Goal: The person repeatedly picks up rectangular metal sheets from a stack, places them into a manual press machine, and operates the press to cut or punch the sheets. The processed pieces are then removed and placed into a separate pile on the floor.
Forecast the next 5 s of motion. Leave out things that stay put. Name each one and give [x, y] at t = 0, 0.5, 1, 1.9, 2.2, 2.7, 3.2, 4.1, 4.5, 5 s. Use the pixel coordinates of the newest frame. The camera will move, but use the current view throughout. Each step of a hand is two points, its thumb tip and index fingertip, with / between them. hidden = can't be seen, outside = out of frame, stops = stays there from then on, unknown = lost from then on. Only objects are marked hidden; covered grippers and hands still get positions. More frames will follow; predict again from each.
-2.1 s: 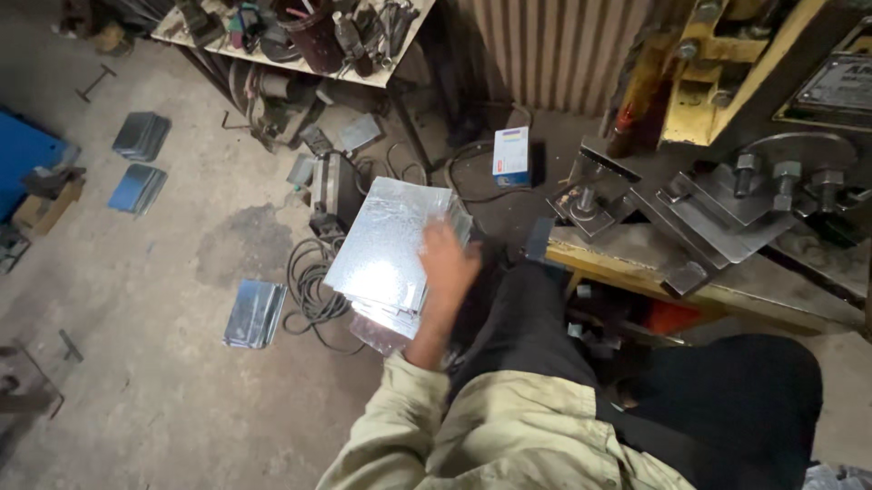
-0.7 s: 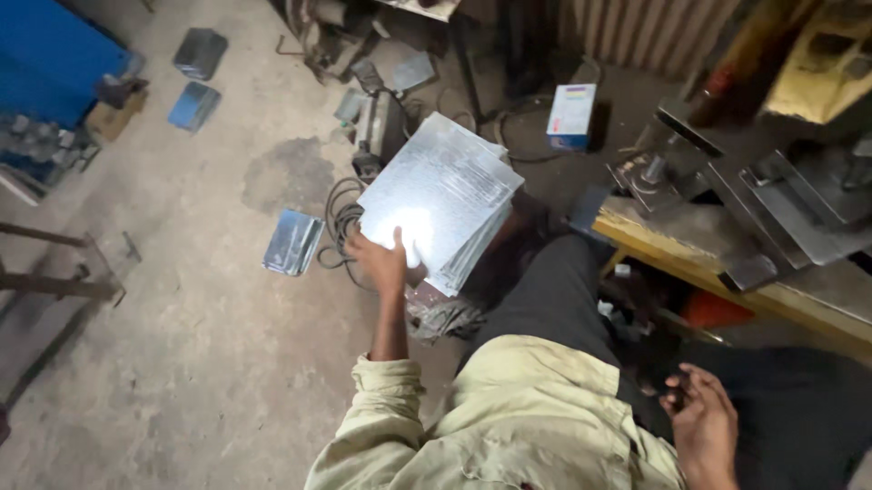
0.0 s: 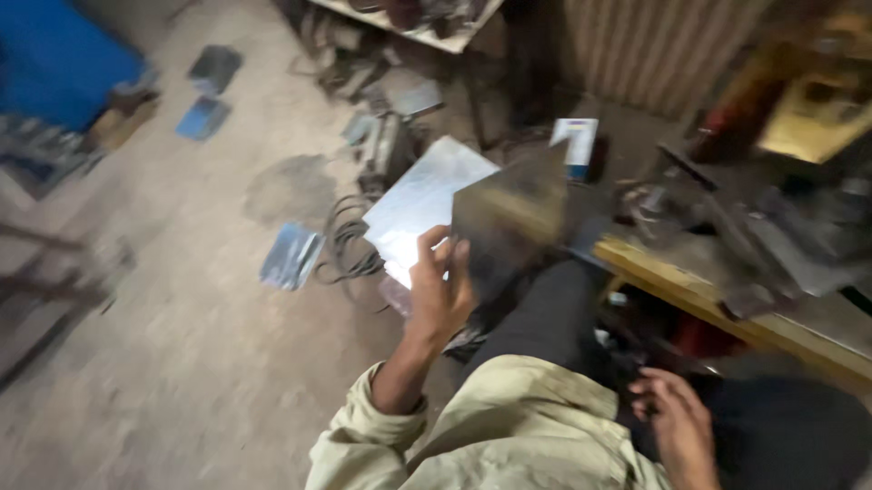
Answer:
galvanized metal sheet: [510, 225] [743, 353] [745, 325] [780, 327] [718, 349] [789, 304] [741, 362] [847, 302] [752, 335] [791, 306]
left hand: [455, 249]/[442, 235] [629, 321]/[617, 303] [605, 315]/[583, 277] [729, 341]/[773, 329] [655, 383]/[654, 372] [765, 337]/[755, 301] [718, 405]/[730, 365] [768, 323]/[836, 319] [662, 351]/[660, 341] [744, 322]/[738, 296]
right hand: [660, 383]/[643, 375] [667, 433]/[688, 399] [763, 388]/[748, 368] [855, 409]/[797, 367] [740, 413]/[735, 397] [871, 357]/[851, 339] [817, 398]/outside outside [761, 390]/[763, 374] [861, 337]/[861, 321]

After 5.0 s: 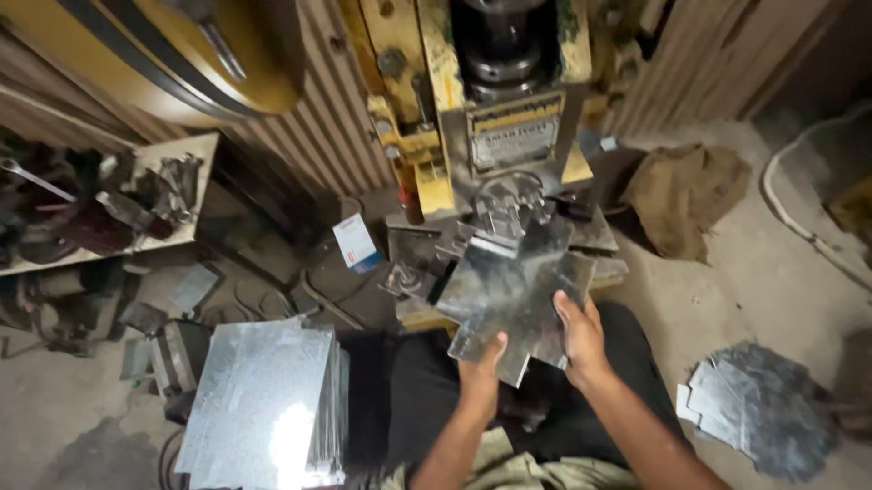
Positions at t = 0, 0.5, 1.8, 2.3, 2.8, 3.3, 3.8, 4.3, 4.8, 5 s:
galvanized metal sheet: [519, 299] [594, 299] hidden hidden hidden hidden hidden hidden hidden hidden
galvanized metal sheet: [259, 403] [259, 403] [539, 304] [532, 303] [513, 352] [520, 295] [528, 378] [528, 309] [535, 288] [536, 293]
left hand: [504, 334]/[493, 314] [430, 332]/[426, 317] [536, 392]/[526, 332] [510, 342]/[533, 315] [493, 413]/[491, 399] [512, 326]/[490, 304] [507, 447]/[516, 396] [523, 446]/[538, 399] [506, 336]/[528, 308] [506, 346]/[525, 318]
right hand: [560, 291]/[556, 278] [646, 305]/[637, 308] [565, 328]/[561, 312] [572, 309]/[561, 296] [556, 399]/[554, 379] [566, 307]/[561, 290] [583, 352]/[586, 328] [561, 330]/[565, 309] [563, 295]/[567, 279] [589, 297]/[564, 288]

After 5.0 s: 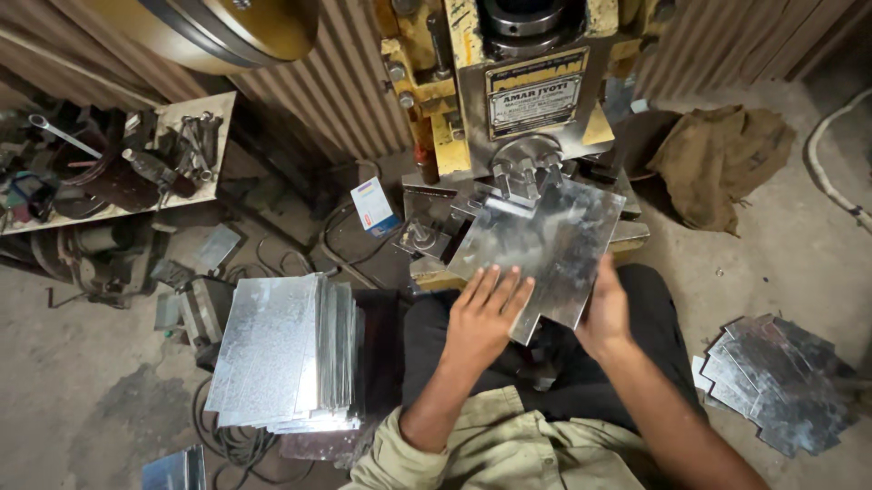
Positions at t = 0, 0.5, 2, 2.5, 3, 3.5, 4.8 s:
galvanized metal sheet: [540, 255] [532, 303] hidden [754, 379] stops
galvanized metal sheet: [267, 347] [267, 347] [262, 350] [312, 346] [324, 355] [329, 341] [538, 245]
left hand: [509, 309]/[529, 281] [509, 358]/[515, 343] [277, 324]/[229, 333] [369, 331]/[297, 314] [348, 351]/[330, 319] [319, 346]/[312, 337] [498, 325]/[525, 281]
right hand: [596, 261]/[572, 252] [571, 332]/[571, 312] [665, 323]/[667, 316] [577, 332]/[568, 324] [574, 349]/[565, 343] [541, 351]/[532, 348] [565, 278]/[562, 260]

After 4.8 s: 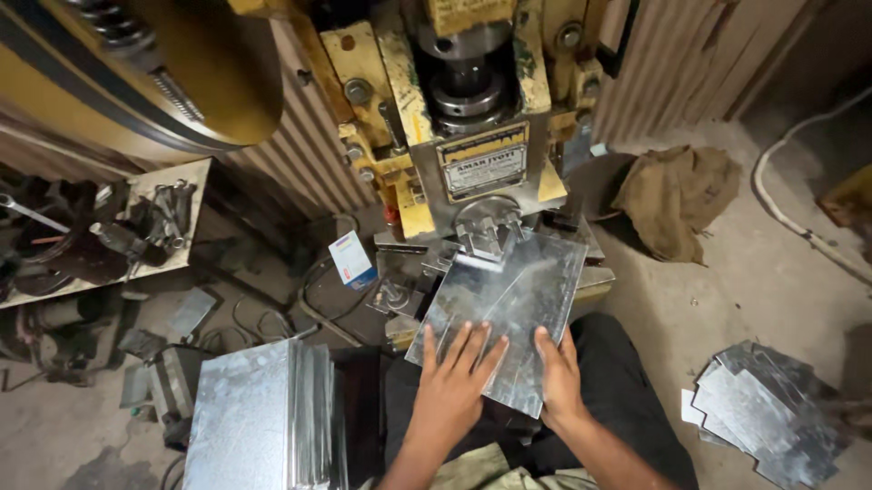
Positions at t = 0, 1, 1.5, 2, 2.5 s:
galvanized metal sheet: [500, 316] [490, 322] [491, 345] [518, 345] [508, 306]
left hand: [479, 387]/[501, 340] [494, 356]/[488, 344] [501, 383]/[488, 361] outside/[512, 444] [487, 360]/[509, 330]
right hand: [542, 331]/[537, 313] [539, 316]/[534, 305] [562, 336]/[553, 309] [548, 363]/[549, 347] [540, 306]/[539, 293]

